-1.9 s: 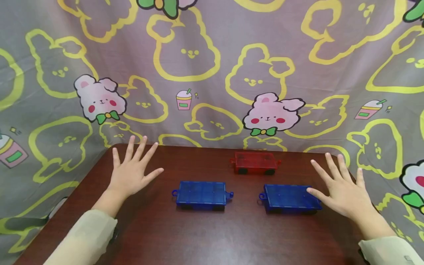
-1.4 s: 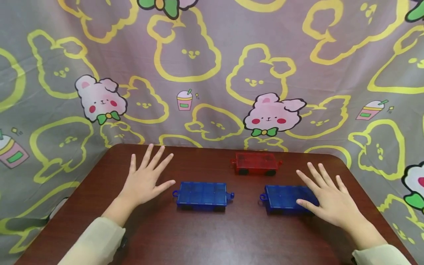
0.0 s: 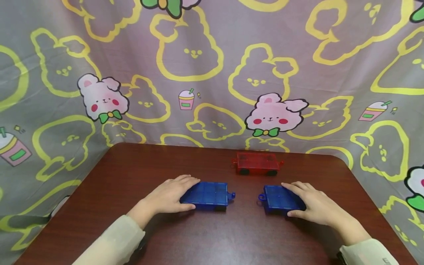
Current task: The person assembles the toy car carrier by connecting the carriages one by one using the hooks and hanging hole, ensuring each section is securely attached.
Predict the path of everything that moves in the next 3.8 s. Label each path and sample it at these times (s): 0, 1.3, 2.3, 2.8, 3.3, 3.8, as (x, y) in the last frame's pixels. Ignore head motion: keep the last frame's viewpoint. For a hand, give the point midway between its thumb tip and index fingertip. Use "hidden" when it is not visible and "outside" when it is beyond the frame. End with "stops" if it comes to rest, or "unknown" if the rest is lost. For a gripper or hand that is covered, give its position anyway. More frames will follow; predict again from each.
translucent blue toy carriage: (204, 195) (205, 195) (205, 195) (206, 194) (211, 196) (217, 195)
translucent blue toy carriage: (290, 199) (274, 195) (263, 194) (263, 195) (268, 197) (274, 197)
left hand: (197, 193) (198, 194) (198, 194) (198, 194) (204, 194) (210, 195)
right hand: (284, 199) (268, 196) (257, 195) (258, 196) (264, 197) (270, 197)

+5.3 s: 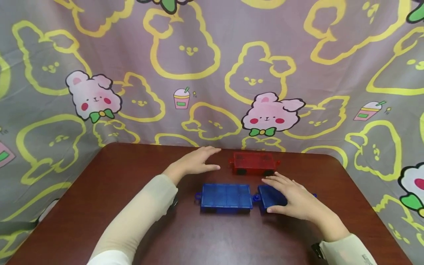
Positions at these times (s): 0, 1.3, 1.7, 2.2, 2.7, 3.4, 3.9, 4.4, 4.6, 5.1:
translucent blue toy carriage: (284, 199) (289, 198) (290, 198) (289, 197) (291, 198) (291, 199) stops
translucent red toy carriage: (255, 162) (254, 162) (239, 162) (238, 162) (223, 165) (193, 174) (176, 183) (172, 194) stops
left hand: (220, 159) (237, 161) (224, 161) (227, 163) (211, 165) (181, 174) (163, 184) (159, 195) stops
right hand: (264, 196) (241, 199) (240, 200) (239, 199) stops

